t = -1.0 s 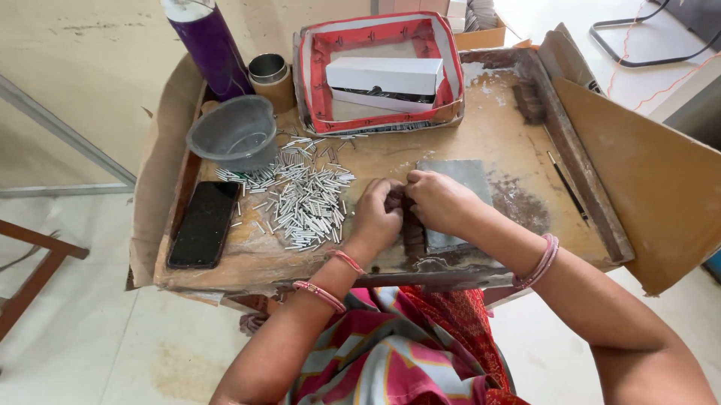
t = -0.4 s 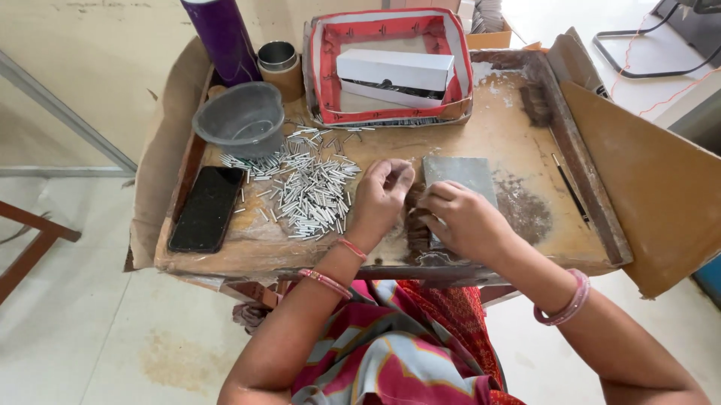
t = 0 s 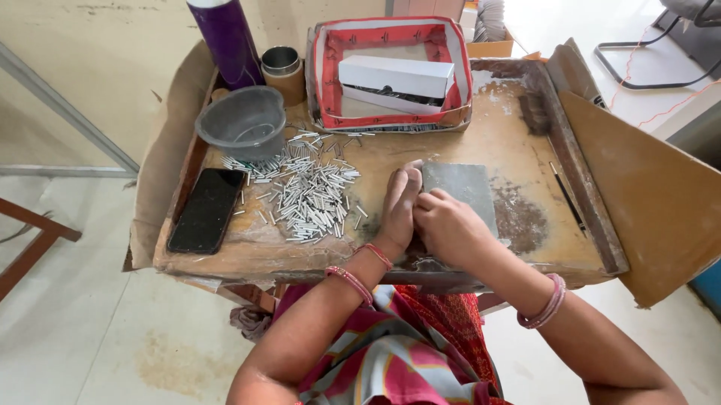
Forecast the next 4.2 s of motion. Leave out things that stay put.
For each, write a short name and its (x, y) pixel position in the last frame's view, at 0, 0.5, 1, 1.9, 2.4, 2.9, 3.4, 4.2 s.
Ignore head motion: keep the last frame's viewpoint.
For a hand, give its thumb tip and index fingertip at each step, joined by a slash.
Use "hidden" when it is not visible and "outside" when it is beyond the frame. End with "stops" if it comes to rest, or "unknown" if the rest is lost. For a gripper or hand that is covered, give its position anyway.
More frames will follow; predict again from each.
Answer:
right hand: (424, 232)/(419, 222) (421, 205)/(419, 202) (500, 107)/(499, 100) (492, 76)/(494, 78) (430, 183)/(432, 181) (427, 191)/(431, 194) (430, 196)/(425, 193) (439, 261)/(423, 243)

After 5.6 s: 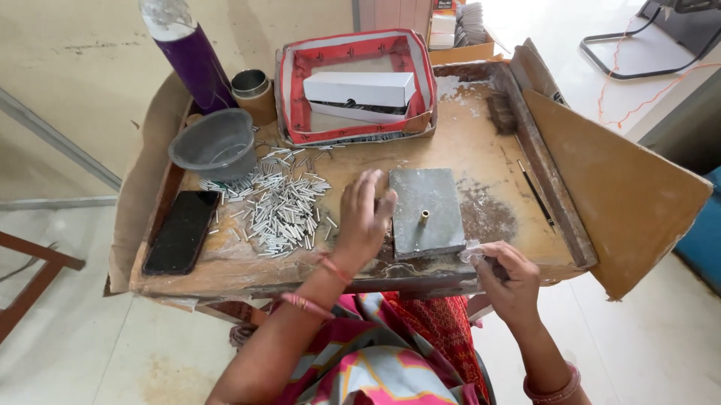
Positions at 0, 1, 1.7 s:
left hand: (394, 194)/(377, 171) (390, 193)/(395, 193) (361, 194)/(385, 184)
right hand: (476, 259)/(477, 251) (478, 256)/(476, 247) (387, 271)/(387, 254)

